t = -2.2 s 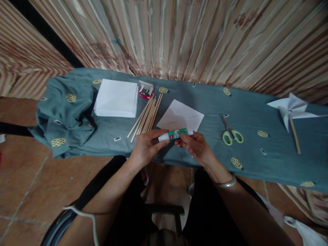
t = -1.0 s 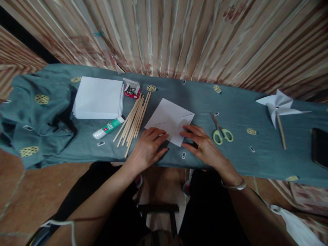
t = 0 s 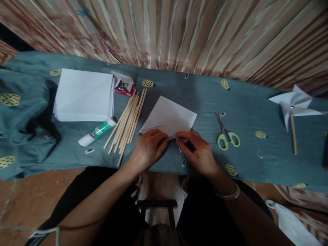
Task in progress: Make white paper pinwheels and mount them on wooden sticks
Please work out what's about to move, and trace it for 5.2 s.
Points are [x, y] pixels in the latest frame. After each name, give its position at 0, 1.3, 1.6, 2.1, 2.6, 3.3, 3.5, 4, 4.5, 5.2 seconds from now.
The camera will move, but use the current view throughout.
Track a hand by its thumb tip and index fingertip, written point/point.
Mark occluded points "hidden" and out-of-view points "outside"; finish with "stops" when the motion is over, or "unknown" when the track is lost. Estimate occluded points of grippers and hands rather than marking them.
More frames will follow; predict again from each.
white paper square with diagonal cuts: [169, 121] [169, 121] [169, 121] [169, 120] [169, 121] [169, 121] [168, 122] [166, 135] [166, 139] [185, 140]
left hand: [167, 139]/[167, 141] [165, 132]/[167, 135] [165, 132]/[166, 135] [165, 133]/[166, 135] [164, 133]/[166, 134] [167, 138]/[167, 129] [160, 136]/[163, 128] [154, 143]/[153, 124] [152, 139]/[151, 123] [180, 138]/[185, 124]
right hand: [179, 142]/[175, 137] [177, 137]/[167, 131] [176, 135]/[167, 129] [175, 133]/[166, 126] [183, 132]/[172, 121] [195, 122]/[192, 108] [195, 124]/[193, 111] [197, 136]/[192, 128] [188, 137]/[188, 123] [205, 153]/[198, 149]

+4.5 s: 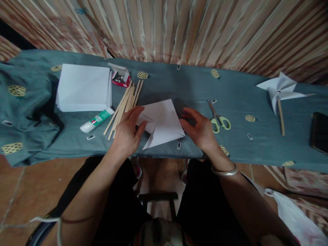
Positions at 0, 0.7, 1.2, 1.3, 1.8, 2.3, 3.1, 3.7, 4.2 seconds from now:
white paper square with diagonal cuts: [160, 123] [177, 121] [173, 122] [173, 122] [173, 121] [172, 120] stops
left hand: [147, 122]/[146, 109] [172, 119]/[177, 107] [172, 148]/[174, 141] [172, 147]/[173, 142] [169, 139]/[169, 138] [167, 132]/[165, 136] stops
right hand: [181, 121]/[181, 109] [195, 132]/[190, 130] [192, 138]/[184, 128] [190, 139]/[181, 129] [189, 137]/[181, 130] [180, 140]/[173, 131] [178, 138]/[169, 127] [176, 135]/[169, 125] [175, 133]/[168, 123]

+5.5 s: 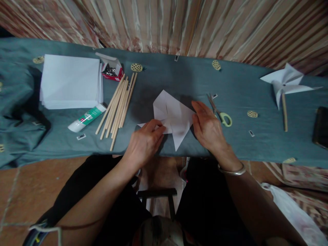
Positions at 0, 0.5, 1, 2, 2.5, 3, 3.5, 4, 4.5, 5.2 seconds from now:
left hand: [162, 134]/[164, 131] [147, 124]/[153, 116] [171, 146]/[169, 142] [167, 141]/[168, 134] [166, 141]/[171, 138] [166, 139]/[170, 137] [166, 140]/[170, 137] [165, 140]/[170, 137] [166, 140]/[170, 137] [167, 143]/[169, 138]
right hand: [194, 116]/[190, 102] [195, 133]/[188, 131] [192, 136]/[184, 129] [177, 138]/[169, 135] [175, 137]/[168, 133] [175, 138]/[167, 132] [176, 137]/[166, 130] [175, 134]/[164, 126] [172, 134]/[162, 124] [180, 130]/[167, 120]

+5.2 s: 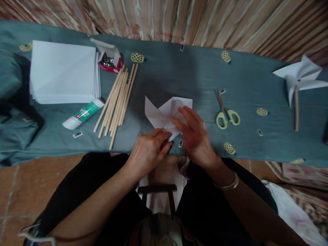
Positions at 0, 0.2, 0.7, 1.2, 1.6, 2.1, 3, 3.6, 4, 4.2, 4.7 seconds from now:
white paper square with diagonal cuts: [169, 120] [169, 121] [172, 122] [177, 127] [178, 126] [175, 128] stops
left hand: [170, 142]/[172, 137] [170, 142]/[172, 136] [167, 142]/[170, 130] [157, 134]/[165, 121] [169, 135]/[177, 125] [183, 155]/[181, 147] [175, 149]/[178, 147] [174, 148]/[176, 145] [175, 150]/[180, 143] stops
right hand: [185, 129]/[171, 117] [197, 113]/[191, 95] [189, 105]/[187, 89] [200, 131]/[200, 118] [192, 121]/[193, 106] [195, 133]/[198, 118] [204, 144]/[193, 141] [194, 143]/[189, 139] [186, 140]/[182, 134] [185, 141]/[178, 135] [184, 141]/[175, 136]

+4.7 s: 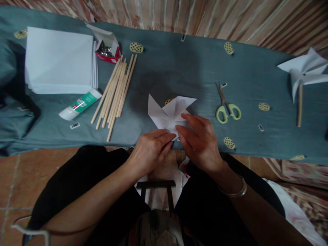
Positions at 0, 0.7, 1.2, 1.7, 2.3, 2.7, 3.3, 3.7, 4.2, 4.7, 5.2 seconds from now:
left hand: [171, 141]/[178, 137] [171, 141]/[178, 138] [171, 141]/[178, 139] [172, 141]/[178, 138] [172, 141]/[178, 139] [166, 134]/[170, 130] [145, 110]/[150, 107] [147, 107]/[152, 104] [154, 114]/[159, 112] [168, 127]/[170, 126] [170, 129]/[170, 126]
right hand: [182, 134]/[173, 128] [180, 135]/[172, 128] [180, 134]/[171, 127] [182, 131]/[172, 124] [179, 132]/[165, 120] [180, 130]/[164, 119] [182, 130]/[164, 119] [183, 129]/[166, 122] [185, 129]/[170, 124] [185, 129]/[169, 123] [185, 130]/[169, 121]

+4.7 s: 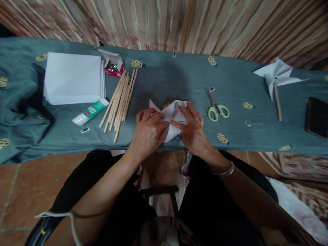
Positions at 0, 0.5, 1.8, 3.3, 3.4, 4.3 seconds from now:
left hand: [168, 127]/[169, 126] [170, 128]/[170, 126] [174, 138]/[177, 135] [174, 139]/[175, 135] stops

